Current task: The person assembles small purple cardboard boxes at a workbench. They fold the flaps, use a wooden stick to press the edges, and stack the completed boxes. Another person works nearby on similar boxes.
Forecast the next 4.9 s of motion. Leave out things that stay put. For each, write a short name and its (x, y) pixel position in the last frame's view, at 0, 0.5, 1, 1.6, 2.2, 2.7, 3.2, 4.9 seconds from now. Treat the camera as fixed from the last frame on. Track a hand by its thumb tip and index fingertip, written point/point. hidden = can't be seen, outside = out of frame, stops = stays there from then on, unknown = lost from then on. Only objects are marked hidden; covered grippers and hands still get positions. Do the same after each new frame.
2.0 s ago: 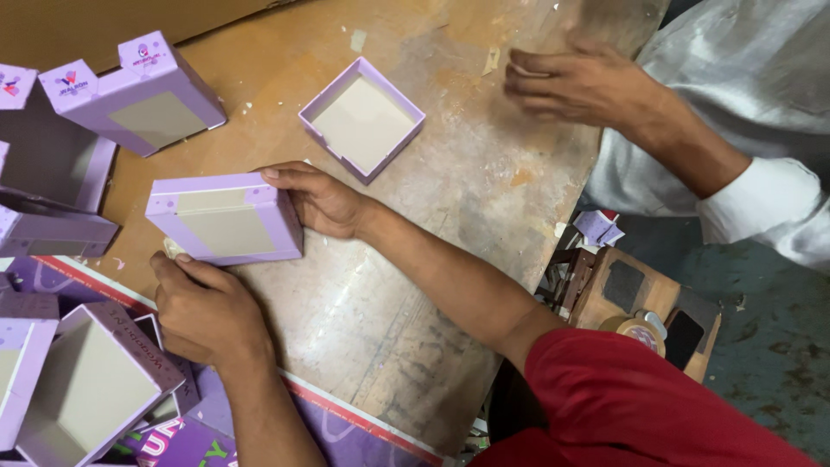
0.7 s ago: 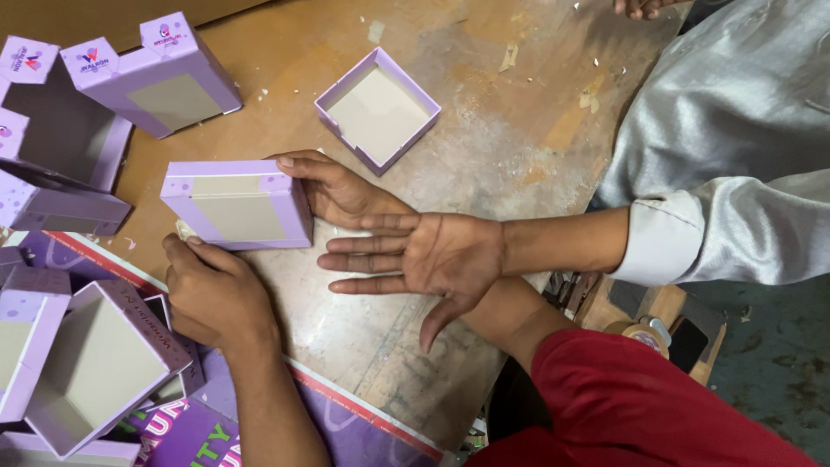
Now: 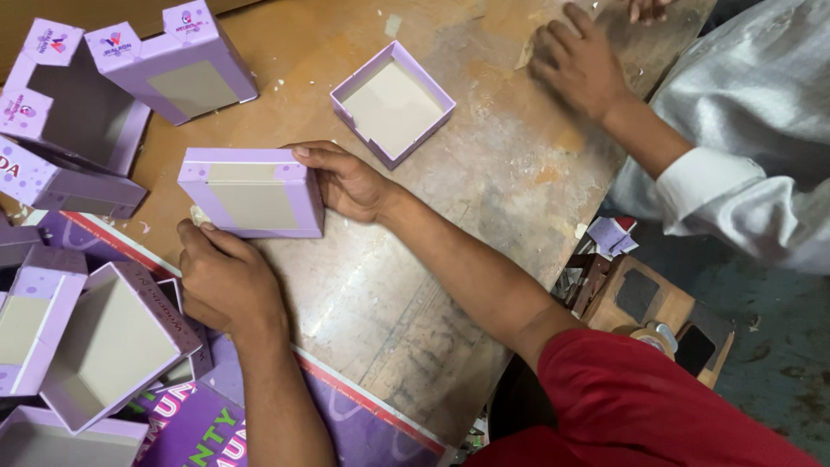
purple cardboard box with grey base panel: (252, 192) (245, 193) (259, 186) (258, 182) (263, 175) (293, 162) (253, 163) hidden
flat wooden pressing stick: (198, 219) (189, 226) (202, 225) (205, 224) (216, 261) (217, 260) (214, 233) (274, 465)
left hand: (209, 226)/(188, 224) (202, 232)/(182, 230) (208, 228)/(182, 226) (213, 231)/(184, 230) (231, 263)/(193, 265) (232, 267)/(197, 264) (229, 243)/(193, 243) (267, 447)/(250, 449)
right hand: (302, 151)/(272, 159) (300, 149)/(278, 146) (303, 138)/(275, 149) (299, 130)/(272, 142) (308, 120)/(280, 130) (341, 119)/(305, 109) (312, 126)/(271, 122) (144, 415)/(60, 426)

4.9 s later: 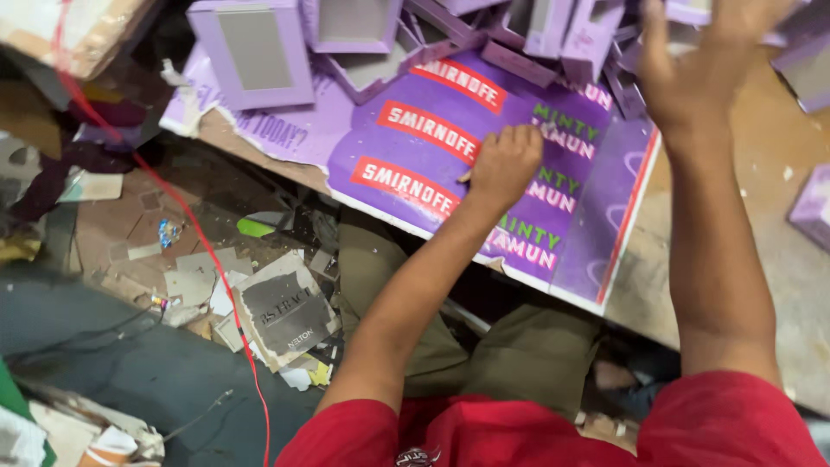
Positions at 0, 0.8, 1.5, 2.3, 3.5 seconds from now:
small square purple tray with notched side: (816, 208) (710, 198) (596, 187) (510, 144) (537, 126)
flat wooden pressing stick: (499, 153) (503, 134) (499, 129) (482, 141) hidden
left hand: (526, 145)/(527, 131) (525, 121)/(525, 115) (517, 117)/(521, 106) (495, 147)/(488, 123) (497, 185)/(506, 153)

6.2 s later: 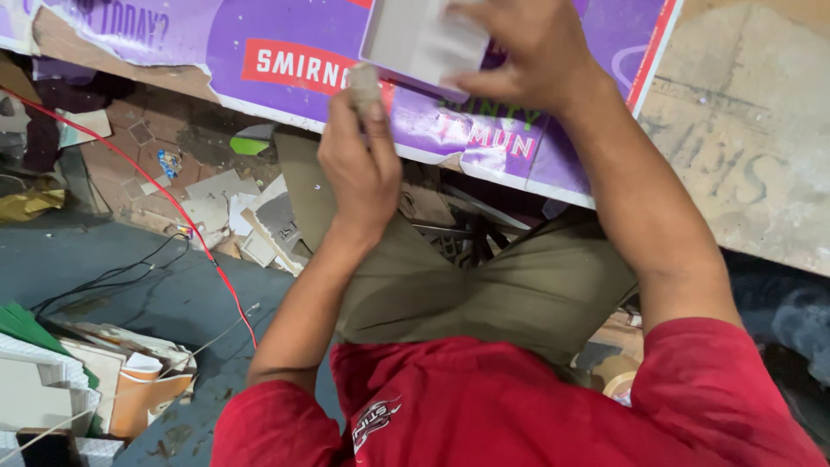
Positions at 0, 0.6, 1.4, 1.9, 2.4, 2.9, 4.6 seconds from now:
small square purple tray with notched side: hidden (473, 0) (464, 39) (430, 42) (443, 49) (439, 44) (482, 151)
flat wooden pressing stick: (366, 93) (356, 40) hidden hidden hidden (384, 29) (430, 72)
left hand: (374, 100)/(370, 83) (351, 51)/outside (442, 15)/(436, 13) unknown

